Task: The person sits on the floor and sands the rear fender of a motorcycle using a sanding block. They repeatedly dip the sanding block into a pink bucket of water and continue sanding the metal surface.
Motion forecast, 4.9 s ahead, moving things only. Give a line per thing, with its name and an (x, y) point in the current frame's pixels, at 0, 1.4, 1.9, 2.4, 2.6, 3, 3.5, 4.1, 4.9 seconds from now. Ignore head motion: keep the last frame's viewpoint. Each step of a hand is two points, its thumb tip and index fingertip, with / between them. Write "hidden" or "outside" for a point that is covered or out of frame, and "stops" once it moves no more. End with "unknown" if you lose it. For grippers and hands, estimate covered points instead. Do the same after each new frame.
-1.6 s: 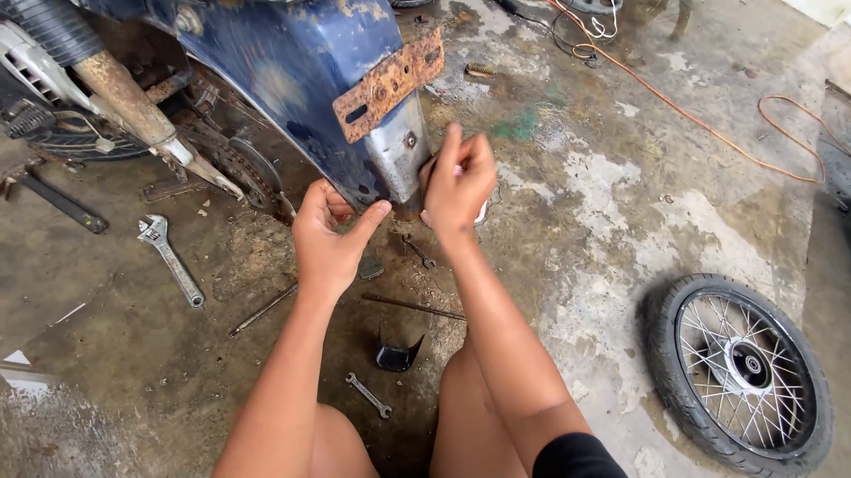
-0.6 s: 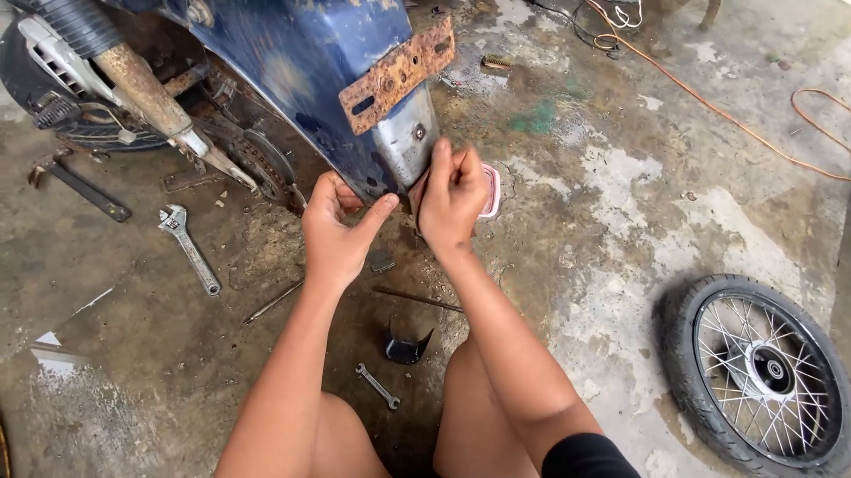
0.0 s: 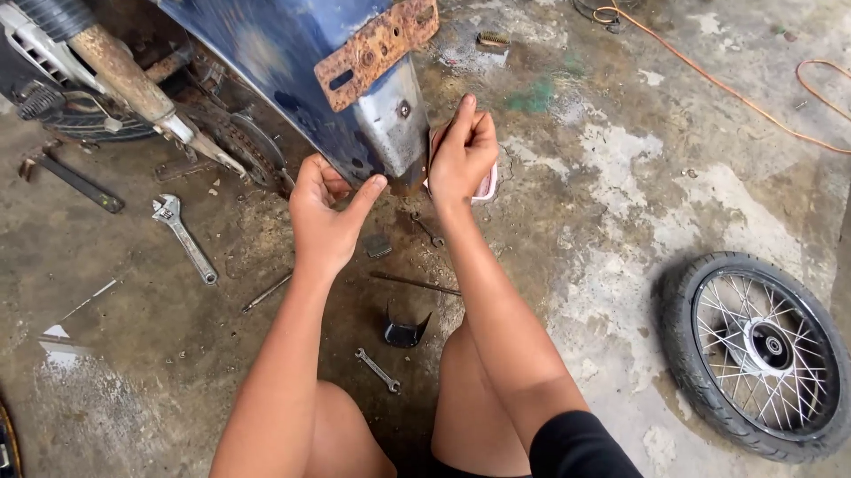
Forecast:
folded reddish-brown sandpaper: (435, 146) (422, 162) (439, 143) (452, 155) (456, 164) (453, 172) (470, 179) (470, 188) (467, 203)
left hand: (370, 184)/(340, 183) (372, 184)/(343, 179) (373, 183)/(342, 178) (375, 188)/(344, 179) (376, 181)/(339, 161) (371, 181)/(329, 150) (469, 233)/(463, 213) (469, 208)/(453, 198) (454, 203)/(445, 195)
right hand: (467, 106)/(450, 142) (465, 112)/(437, 151) (473, 109)/(441, 147) (491, 113)/(459, 148) (487, 129)/(459, 167) (477, 127)/(462, 166) (483, 123)/(470, 157) (491, 134)/(473, 173) (464, 208)/(473, 196)

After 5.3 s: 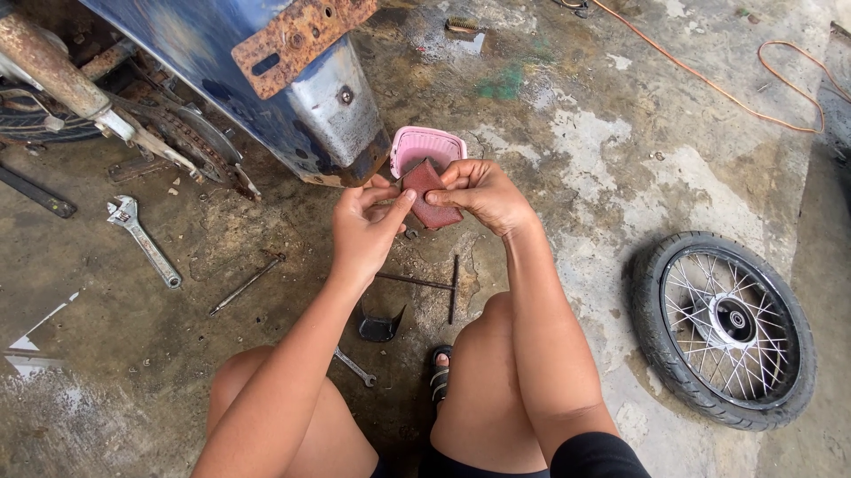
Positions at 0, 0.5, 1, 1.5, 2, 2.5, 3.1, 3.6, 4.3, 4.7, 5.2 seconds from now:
folded reddish-brown sandpaper: (429, 194) (431, 196) (442, 206) (429, 195) (417, 176) (408, 169) (416, 167) (422, 175) (408, 166) (415, 152) (376, 137)
left hand: (412, 193)/(397, 186) (414, 195)/(402, 172) (425, 210)/(415, 198) (413, 197)/(404, 187) (396, 178)/(393, 186) (399, 178)/(392, 188) (404, 177)/(396, 188) (415, 189)/(404, 193) (403, 172)/(401, 190) (426, 212)/(416, 203) (284, 196)/(269, 159)
right hand: (429, 200)/(436, 185) (429, 204)/(437, 187) (442, 213)/(446, 196) (430, 204)/(434, 194) (441, 197)/(442, 181) (434, 178)/(432, 174) (438, 168)/(442, 171) (443, 176)/(458, 176) (415, 172)/(414, 153) (416, 163)/(413, 135) (390, 212)/(380, 138)

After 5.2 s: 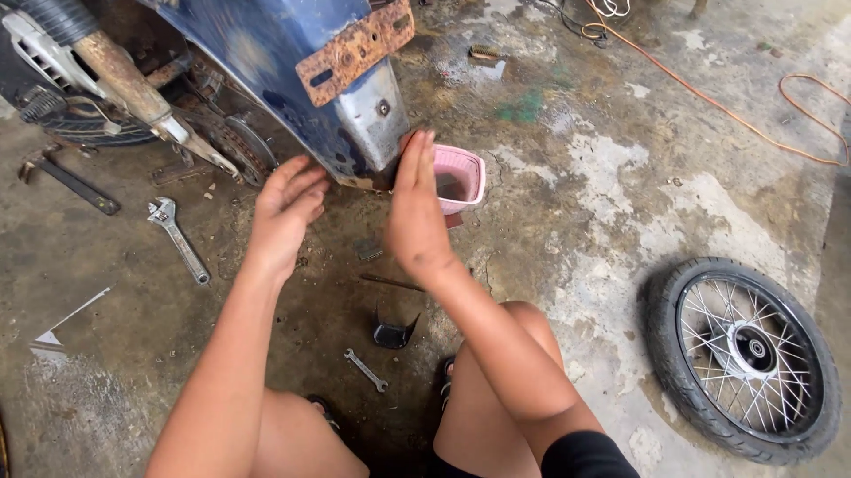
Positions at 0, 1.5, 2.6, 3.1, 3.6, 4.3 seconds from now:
folded reddish-brown sandpaper: (406, 146) (389, 136) (399, 154) (395, 177) (410, 158) (395, 174)
left hand: (321, 196)/(309, 163) (360, 177)/(348, 160) (360, 179)/(346, 162) (355, 182)/(344, 164) (353, 187)/(342, 167) (349, 188)/(336, 172)
right hand: (414, 215)/(409, 148) (335, 241)/(398, 133) (357, 200)/(409, 148) (356, 210)/(410, 157) (364, 193)/(420, 148) (350, 212)/(411, 157)

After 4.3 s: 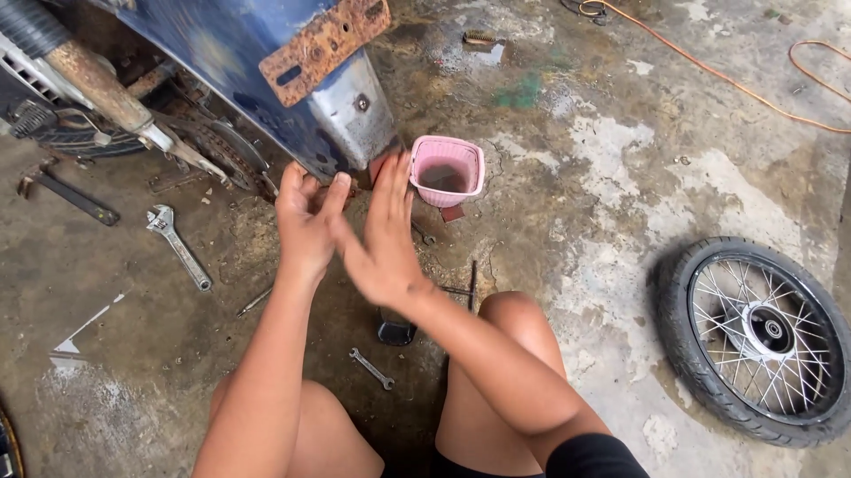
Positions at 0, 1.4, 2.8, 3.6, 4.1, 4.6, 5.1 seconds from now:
folded reddish-brown sandpaper: (380, 166) (387, 147) (377, 145) (384, 161) (391, 128) (375, 170) (401, 142)
right hand: (335, 207)/(397, 147) (347, 181)/(399, 133) (341, 186)/(385, 132) (348, 191)/(396, 141) (353, 172)/(399, 126) (329, 214)/(388, 157) (358, 181)/(408, 138)

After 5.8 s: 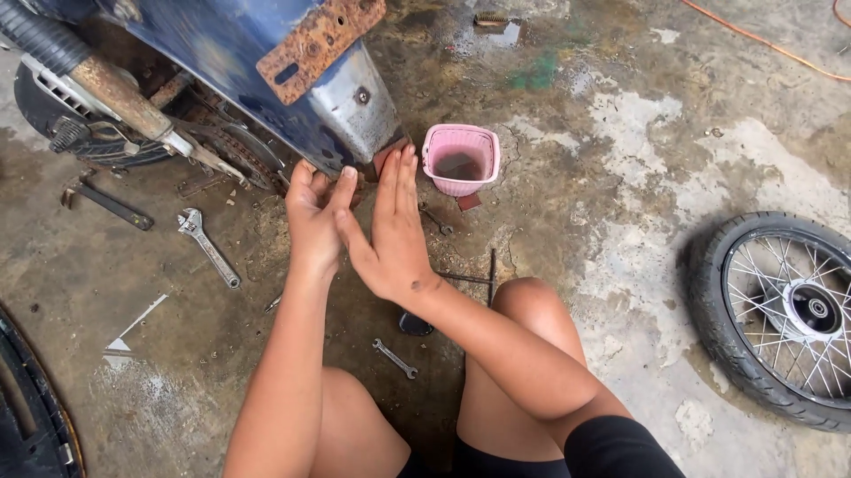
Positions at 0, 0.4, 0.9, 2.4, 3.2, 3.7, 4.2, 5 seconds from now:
folded reddish-brown sandpaper: (386, 158) (384, 160) (376, 163) (375, 162) (378, 134) (383, 132) (377, 160) (375, 158)
right hand: (339, 207)/(395, 149) (343, 214)/(393, 151) (341, 203)/(387, 143) (336, 209)/(388, 144) (334, 198)/(384, 128) (338, 194)/(390, 129) (331, 212)/(387, 139) (328, 209)/(390, 141)

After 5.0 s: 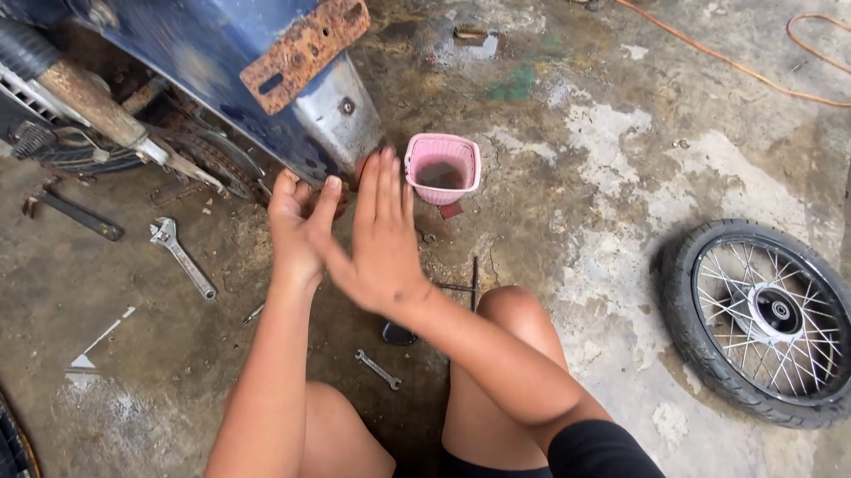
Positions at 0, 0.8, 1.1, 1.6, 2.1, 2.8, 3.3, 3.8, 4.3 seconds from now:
folded reddish-brown sandpaper: (363, 167) (375, 147) (367, 159) (379, 139) (370, 141) (380, 141) (381, 133) (358, 181) (374, 163)
left hand: (332, 180)/(318, 165) (332, 177)/(319, 165) (334, 181)/(320, 167) (333, 182)/(320, 167) (337, 180)/(323, 164) (336, 179)/(323, 172) (336, 178)/(323, 163) (332, 183)/(319, 168) (335, 181)/(316, 193)
right hand: (315, 218)/(377, 150) (317, 205)/(385, 141) (313, 210)/(381, 148) (327, 196)/(387, 138) (323, 200)/(378, 136) (330, 178)/(390, 133) (331, 184)/(389, 128) (311, 224)/(373, 157) (325, 204)/(383, 147)

